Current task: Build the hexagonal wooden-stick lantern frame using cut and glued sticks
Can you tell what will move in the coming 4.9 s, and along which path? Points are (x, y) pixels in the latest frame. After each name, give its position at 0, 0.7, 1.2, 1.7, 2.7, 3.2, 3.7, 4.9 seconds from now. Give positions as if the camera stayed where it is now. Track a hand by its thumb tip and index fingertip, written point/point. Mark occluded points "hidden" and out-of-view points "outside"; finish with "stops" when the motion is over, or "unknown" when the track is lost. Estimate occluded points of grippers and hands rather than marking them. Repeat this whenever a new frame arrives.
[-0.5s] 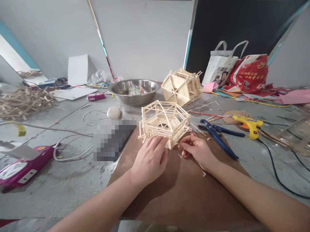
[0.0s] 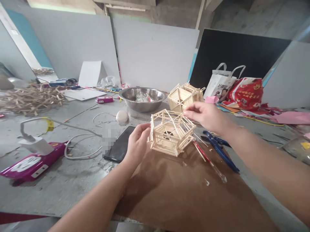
open hexagonal wooden-stick lantern frame: (171, 132) (168, 137) (170, 138) (171, 135) (172, 133) (172, 139) (177, 147) (179, 145)
left hand: (149, 129)/(151, 127) (143, 125)/(148, 126) (147, 127)/(150, 127) (151, 132)/(151, 130) (146, 122)/(153, 127) (146, 128)/(150, 129) (154, 139)/(159, 133) (169, 138)/(169, 139)
right hand: (184, 114)/(184, 115) (146, 108)/(152, 119) (148, 111)/(155, 120) (157, 108)/(157, 109) (192, 133)/(190, 131) (193, 132)/(189, 130) (197, 133)/(192, 128) (187, 127)/(182, 128)

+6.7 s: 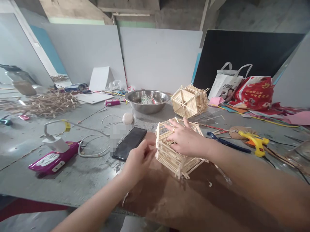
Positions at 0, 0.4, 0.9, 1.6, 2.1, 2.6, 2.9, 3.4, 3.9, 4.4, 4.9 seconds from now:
left hand: (156, 150)/(155, 148) (158, 147)/(158, 145) (155, 145)/(154, 148) (155, 144)/(157, 148) (158, 144)/(154, 147) (156, 147)/(151, 147) (151, 146)/(147, 148) (141, 148)/(138, 154) (159, 150)/(165, 144) (159, 158)/(159, 164) (166, 160)/(166, 157)
right hand: (173, 145)/(169, 146) (171, 144)/(171, 151) (171, 144)/(172, 149) (170, 144)/(171, 150) (170, 144)/(171, 149) (170, 144)/(171, 150) (170, 143)/(171, 148) (170, 152)/(167, 156) (176, 185)/(173, 192) (185, 228)/outside (196, 193)/(190, 193)

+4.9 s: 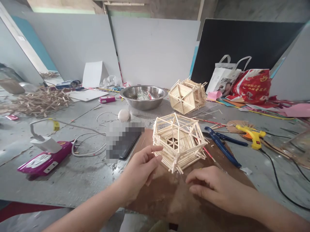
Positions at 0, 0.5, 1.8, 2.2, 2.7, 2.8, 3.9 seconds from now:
left hand: (163, 157)/(163, 154) (169, 151)/(167, 156) unknown
right hand: (193, 189)/(187, 189) (191, 182)/(189, 186) (188, 161)/(182, 159) (190, 164)/(185, 164) (172, 171)/(171, 178) (174, 172)/(175, 182) (200, 139)/(200, 135)

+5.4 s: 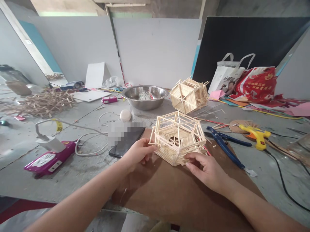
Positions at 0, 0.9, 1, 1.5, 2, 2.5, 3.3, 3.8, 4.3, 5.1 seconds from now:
open hexagonal wooden-stick lantern frame: (178, 137) (178, 134) (178, 133) (178, 131) (179, 133) (176, 130) stops
short wooden stick: (208, 137) (208, 137) (208, 137) (208, 137) (208, 137) (208, 137) (208, 137) (210, 136) (210, 134) (220, 158)
left hand: (158, 147)/(156, 146) (158, 142)/(160, 146) (159, 142)/(161, 145) (169, 147)/(174, 149) (172, 155)/(178, 151) (161, 143)/(163, 141) (189, 185)/(197, 180) (197, 189)/(202, 169) (187, 164)/(188, 171) (187, 164)/(192, 166)
right hand: (189, 164)/(184, 160) (194, 154)/(192, 153) (194, 154)/(193, 152) (201, 146)/(200, 142) (202, 144)/(202, 141) (198, 148)/(195, 144) (215, 146)/(211, 144) (214, 145)/(211, 147) (211, 144)/(209, 146) (229, 166)/(229, 170)

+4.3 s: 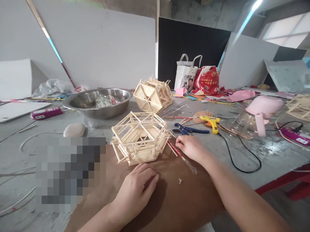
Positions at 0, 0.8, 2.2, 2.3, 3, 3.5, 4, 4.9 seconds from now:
short wooden stick: (174, 137) (183, 159) (151, 145) (151, 146) (150, 149) (150, 147) (151, 147) (152, 149)
left hand: (156, 177)/(158, 184) (155, 178)/(162, 176) (151, 159)/(154, 167) (151, 159)/(154, 167) (152, 159)/(154, 165) (152, 159)/(152, 161) stops
right hand: (179, 144)/(178, 146) (195, 163)/(195, 166) (157, 149)/(157, 147) (156, 148)/(156, 148) (155, 149)/(156, 151) (156, 150)/(155, 149) (157, 150)/(154, 148) (156, 153)/(155, 148)

